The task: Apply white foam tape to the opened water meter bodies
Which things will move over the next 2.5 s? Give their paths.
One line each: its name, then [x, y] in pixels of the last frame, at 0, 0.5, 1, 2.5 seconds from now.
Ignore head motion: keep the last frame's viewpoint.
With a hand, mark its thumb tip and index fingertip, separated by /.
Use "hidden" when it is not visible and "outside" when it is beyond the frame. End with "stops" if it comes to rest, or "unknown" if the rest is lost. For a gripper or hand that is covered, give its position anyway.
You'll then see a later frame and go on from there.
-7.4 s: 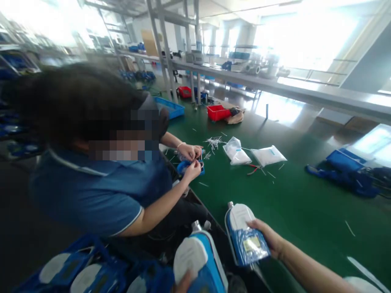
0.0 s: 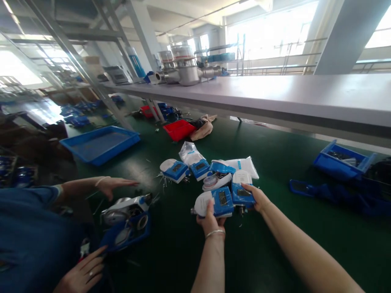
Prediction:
blue and white water meter: [214, 203] outside stops
blue and white water meter: [243, 189] hidden hidden outside

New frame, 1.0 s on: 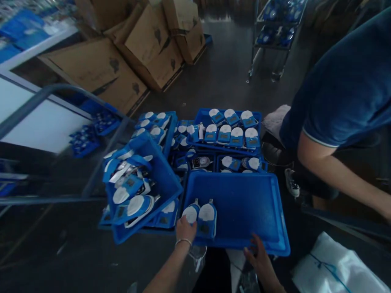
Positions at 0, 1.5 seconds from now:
blue and white water meter: [189, 217] outside
blue and white water meter: [207, 220] outside
left hand: [199, 223]/[192, 217] outside
right hand: [236, 241]/[245, 230] outside

